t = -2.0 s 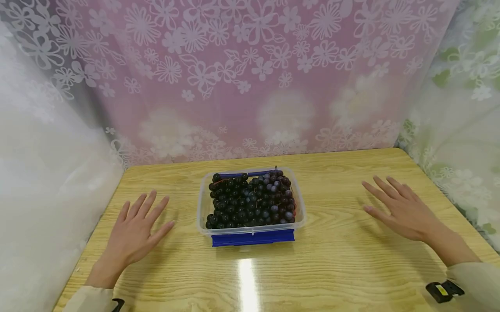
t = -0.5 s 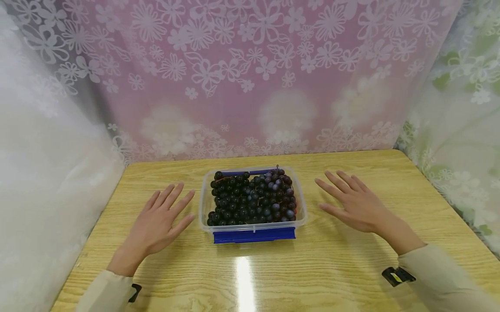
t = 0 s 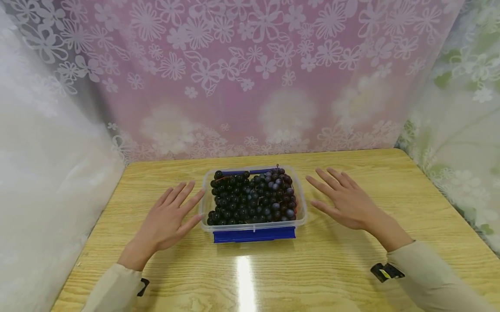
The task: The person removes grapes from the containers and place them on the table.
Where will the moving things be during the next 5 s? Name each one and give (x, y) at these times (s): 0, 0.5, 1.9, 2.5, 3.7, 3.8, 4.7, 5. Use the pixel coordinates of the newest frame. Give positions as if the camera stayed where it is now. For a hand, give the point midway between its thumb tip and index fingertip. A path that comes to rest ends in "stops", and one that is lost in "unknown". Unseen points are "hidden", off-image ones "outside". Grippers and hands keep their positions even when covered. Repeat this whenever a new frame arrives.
right hand: (315, 190) (306, 189) (284, 183) (282, 187) (283, 185) (283, 186) (288, 183) (289, 177)

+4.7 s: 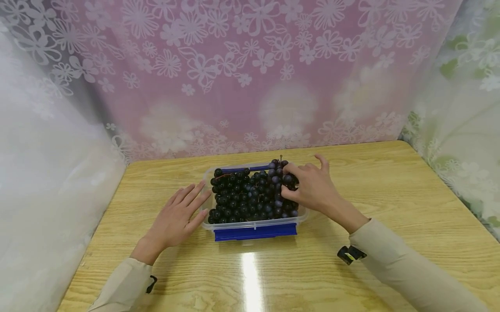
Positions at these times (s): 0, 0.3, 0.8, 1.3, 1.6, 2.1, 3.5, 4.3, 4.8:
long purple grape bunch: (281, 186) (284, 182) (290, 168) (309, 156) (325, 158) (322, 182) (313, 198) stops
right hand: (288, 180) (289, 174) (296, 162) (317, 145) (333, 146) (328, 171) (311, 185) (315, 179) (315, 173)

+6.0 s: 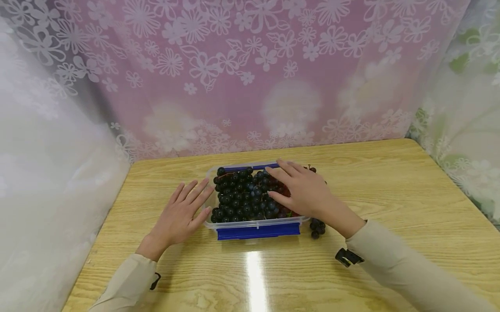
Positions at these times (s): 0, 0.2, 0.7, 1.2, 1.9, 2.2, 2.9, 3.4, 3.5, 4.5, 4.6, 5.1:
right hand: (273, 181) (267, 185) (263, 186) (259, 191) (258, 197) (258, 197) (262, 197) (262, 196) (263, 197) (265, 195) (265, 196) (266, 190)

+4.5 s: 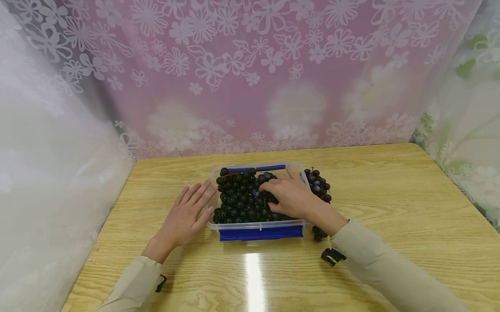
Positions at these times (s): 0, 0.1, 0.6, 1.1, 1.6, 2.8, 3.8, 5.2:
small blue-black grape bunch: (267, 194) (267, 194) (269, 193) (273, 190) (287, 174) (354, 185) (339, 195) (341, 194)
right hand: (269, 196) (269, 197) (270, 192) (276, 181) (293, 165) (360, 176) (340, 191) (336, 179)

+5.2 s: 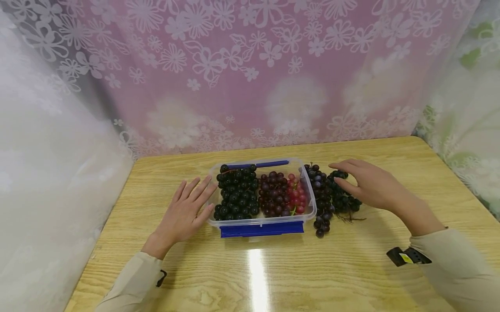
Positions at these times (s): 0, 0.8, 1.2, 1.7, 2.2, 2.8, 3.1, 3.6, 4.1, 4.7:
right hand: (336, 174) (287, 187) (279, 194) (279, 198) (275, 196) (275, 194) (274, 194) (275, 193) (274, 190) (279, 183)

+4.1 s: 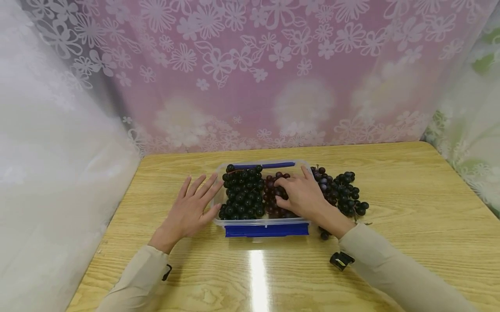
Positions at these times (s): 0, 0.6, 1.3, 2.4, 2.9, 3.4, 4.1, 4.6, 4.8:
dark red grape bunch: (278, 195) (279, 192) (282, 187) (300, 161) (334, 152) (372, 161) (374, 187) stops
right hand: (280, 191) (285, 184) (289, 176) (311, 151) (347, 140) (383, 150) (379, 187) (377, 192) (376, 194)

